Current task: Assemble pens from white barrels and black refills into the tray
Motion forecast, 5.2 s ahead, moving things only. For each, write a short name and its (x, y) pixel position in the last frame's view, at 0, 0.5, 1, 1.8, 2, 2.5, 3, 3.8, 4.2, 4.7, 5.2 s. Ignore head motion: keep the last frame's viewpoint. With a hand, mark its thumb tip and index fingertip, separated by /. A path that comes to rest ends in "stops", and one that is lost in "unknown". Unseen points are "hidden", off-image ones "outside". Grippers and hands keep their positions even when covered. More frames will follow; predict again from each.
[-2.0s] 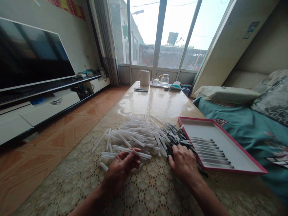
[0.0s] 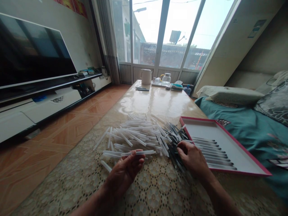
white pen barrel: (139, 153) (145, 163) (143, 154) (130, 164) (132, 157) (135, 151) (118, 169) (117, 167) (126, 150) (135, 159) (135, 158)
small black pen end plug: hidden hidden hidden (151, 166) (149, 164) (152, 158) (151, 158) (150, 161) (153, 156) (152, 164) (152, 162)
left hand: (137, 154)/(139, 152) (148, 162)/(150, 162) (145, 159)/(146, 158) (130, 167)/(132, 166) (133, 159)/(135, 157) (138, 153)/(139, 152) (104, 133)/(105, 135) (113, 164)/(116, 166) (126, 148)/(126, 151) (136, 159)/(136, 160) (135, 158)/(136, 158)
right hand: (178, 148)/(177, 150) (175, 149)/(173, 149) (152, 157)/(153, 157) (151, 161)/(151, 161) (151, 164)/(150, 163) (152, 159)/(151, 159) (151, 160)/(150, 161) (150, 163)/(149, 163) (153, 160)/(152, 158) (151, 166)/(152, 162) (150, 167)/(151, 162)

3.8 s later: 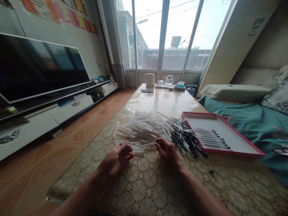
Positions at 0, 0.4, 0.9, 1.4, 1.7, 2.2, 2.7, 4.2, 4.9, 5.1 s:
white pen barrel: (130, 146) (137, 135) (144, 140) (144, 140) (144, 140) (146, 141) (144, 142) (144, 143) (145, 143) (144, 141)
left hand: (128, 143)/(130, 144) (136, 132)/(137, 134) (145, 139)/(145, 140) (144, 138)/(145, 139) (145, 138)/(146, 139) (147, 140)/(147, 140) (146, 140)/(147, 141) (145, 141)/(146, 142) (146, 141)/(147, 142) (146, 138)/(146, 140)
right hand: (156, 144)/(155, 144) (158, 141)/(157, 141) (157, 144)/(157, 143) (156, 145)/(157, 142) (156, 144)/(157, 142) (158, 142)/(159, 149) (157, 145)/(158, 147) (158, 146)/(157, 147) (157, 144)/(158, 153) (162, 135)/(159, 145)

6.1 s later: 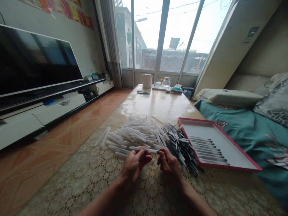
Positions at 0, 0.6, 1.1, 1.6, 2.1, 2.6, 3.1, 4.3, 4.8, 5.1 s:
white pen barrel: (145, 149) (146, 149) (146, 152) (160, 145) (155, 149) (153, 154) (151, 155) (191, 127) (199, 131) (195, 136)
translucent pen tip cap: hidden hidden hidden hidden (134, 152) (140, 148) (143, 150) (191, 120) hidden hidden
left hand: (146, 148)/(147, 149) (149, 149)/(149, 150) (152, 152)/(152, 152) (138, 148)/(138, 148) (135, 153)/(136, 154) (140, 146)/(141, 146) (146, 149)/(146, 151) (143, 145)/(142, 141) (141, 144)/(141, 141) (139, 142)/(139, 140)
right hand: (160, 152)/(158, 156) (162, 151)/(161, 165) (160, 154)/(158, 154) (166, 153)/(164, 150) (163, 156)/(160, 153) (160, 159)/(158, 158) (158, 159)/(158, 163) (189, 132)/(187, 133) (200, 132)/(197, 134) (201, 135)/(196, 136)

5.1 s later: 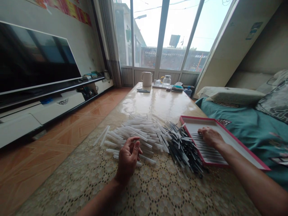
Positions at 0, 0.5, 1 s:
left hand: (140, 142)/(140, 140) (140, 142)/(140, 142) (150, 151)/(150, 154)
right hand: (204, 133)/(199, 135) (168, 145)/(166, 144) (168, 142)/(169, 143)

